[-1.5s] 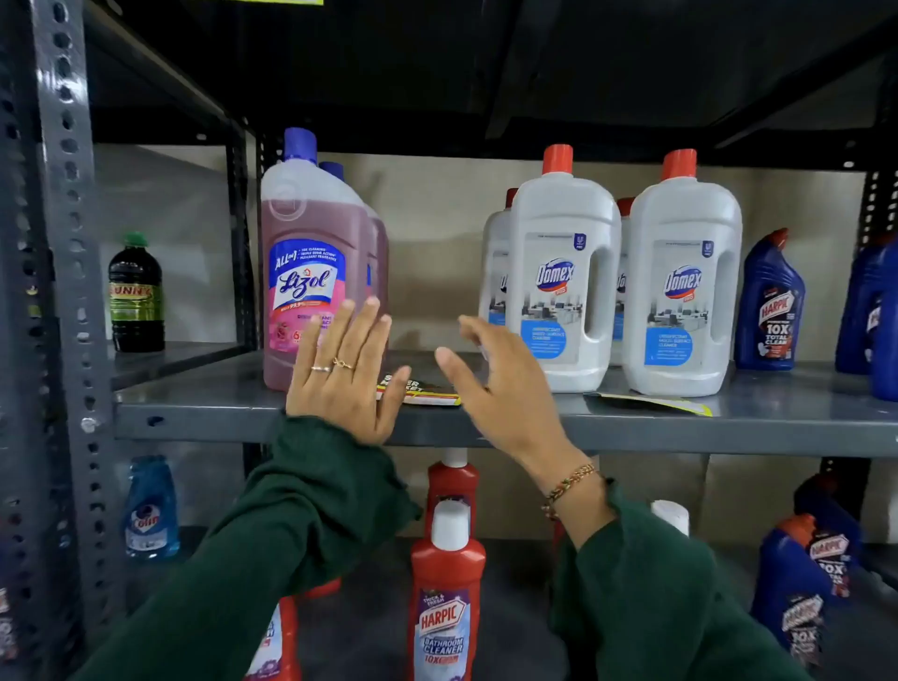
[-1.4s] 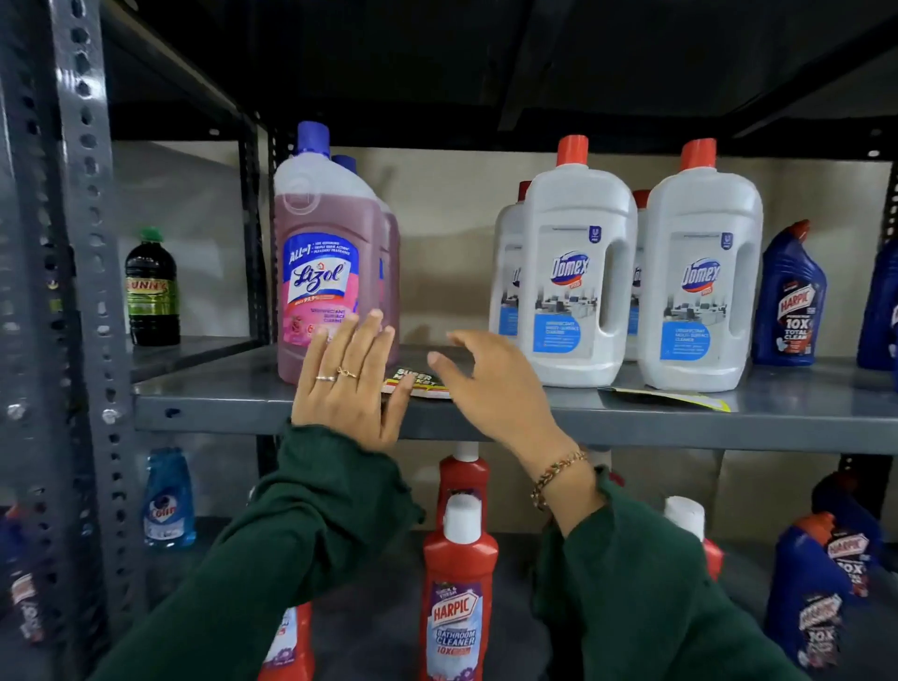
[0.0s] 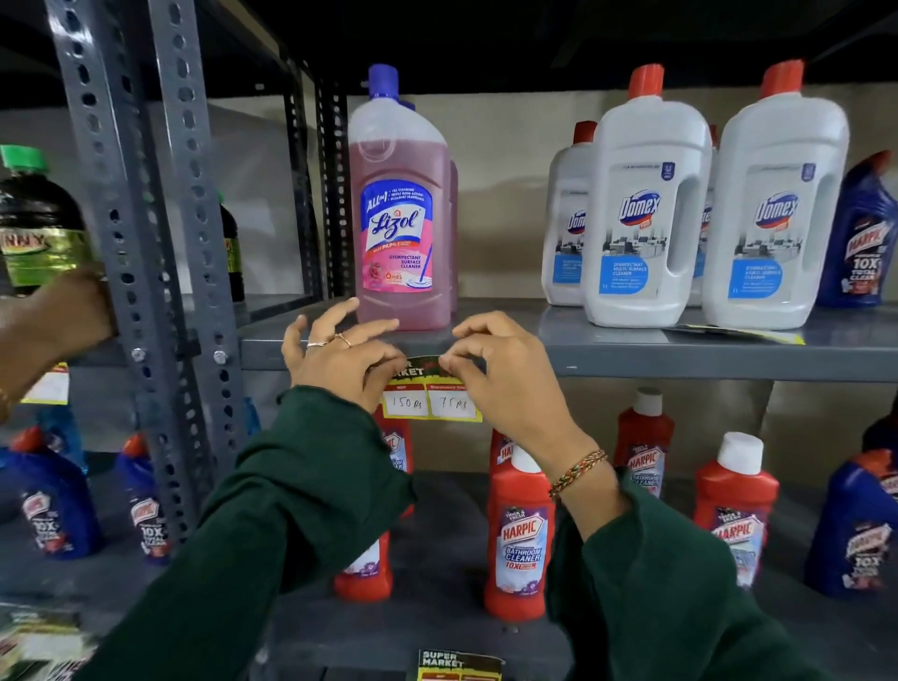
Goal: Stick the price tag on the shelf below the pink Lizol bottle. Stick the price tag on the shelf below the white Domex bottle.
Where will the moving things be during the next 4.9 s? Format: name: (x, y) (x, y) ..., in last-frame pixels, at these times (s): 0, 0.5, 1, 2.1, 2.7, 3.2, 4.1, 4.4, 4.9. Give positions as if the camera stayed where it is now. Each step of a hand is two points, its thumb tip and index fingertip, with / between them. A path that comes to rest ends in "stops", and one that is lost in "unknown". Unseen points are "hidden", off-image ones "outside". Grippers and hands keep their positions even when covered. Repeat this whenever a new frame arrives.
yellow price tag marked 150/75: (432, 390) (414, 401) (413, 379) stops
yellow price tag marked 200/160: (737, 334) (737, 334) (737, 334) (737, 334) (695, 336) (732, 334) (757, 409) (761, 405) (758, 384)
left hand: (408, 357)/(398, 365) (398, 360)/(382, 373) (394, 331)/(380, 352) (350, 333)/(371, 299) (667, 337)/(636, 344) (707, 323)/(665, 295) (719, 384)/(711, 388) (723, 358)/(705, 367) (712, 346)/(699, 346)
right hand: (444, 357)/(445, 360) (438, 365)/(448, 370) (442, 337)/(448, 349) (459, 335)/(443, 335) (732, 315)/(725, 321) (746, 310)/(741, 298) (772, 373)/(772, 378) (775, 363)/(775, 372) (772, 349)/(777, 344)

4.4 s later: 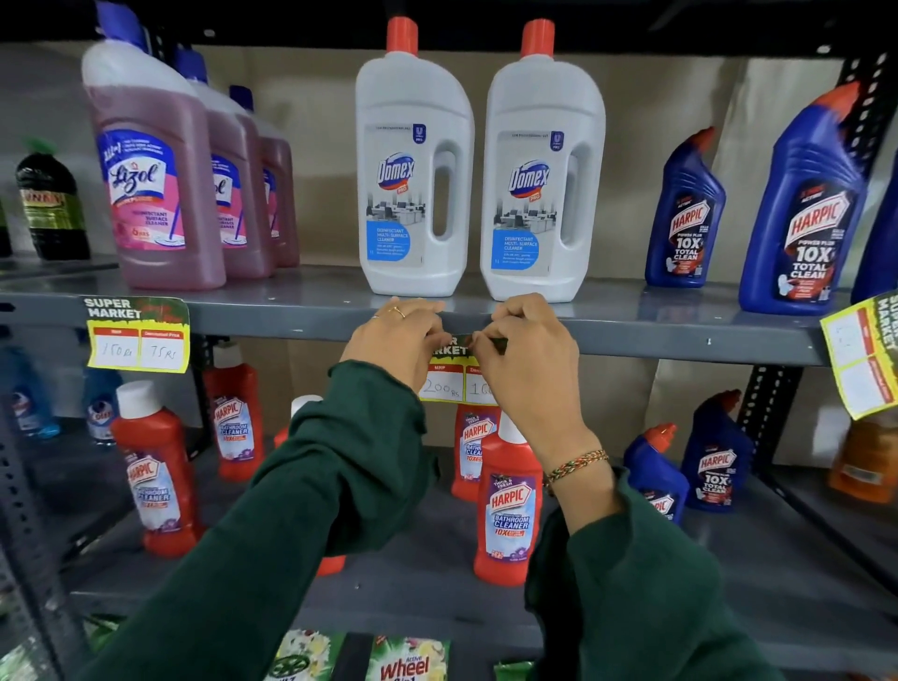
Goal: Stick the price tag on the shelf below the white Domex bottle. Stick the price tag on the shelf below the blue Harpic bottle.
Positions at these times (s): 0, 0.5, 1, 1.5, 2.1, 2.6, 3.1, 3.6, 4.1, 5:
yellow price tag marked 200/160: (462, 372) (464, 352) stops
yellow price tag marked 120/100: (864, 354) (864, 354) (864, 354) (864, 354) (816, 320) (800, 348) (814, 373) (812, 398) (817, 368) (805, 364)
left hand: (442, 326)/(432, 335) (439, 314)/(431, 314) (453, 305)/(447, 313) (410, 307)/(444, 300) (734, 325)/(699, 339) (767, 336)/(739, 338) (865, 347)/(828, 343) (844, 355)/(825, 354) (866, 318)/(827, 324) (828, 319)/(804, 320)
right hand: (483, 331)/(488, 340) (486, 318)/(494, 313) (470, 314)/(485, 317) (498, 340)/(485, 312) (855, 331)/(853, 279) outside outside/(894, 349) (890, 362)/(885, 360) outside/(897, 339) outside

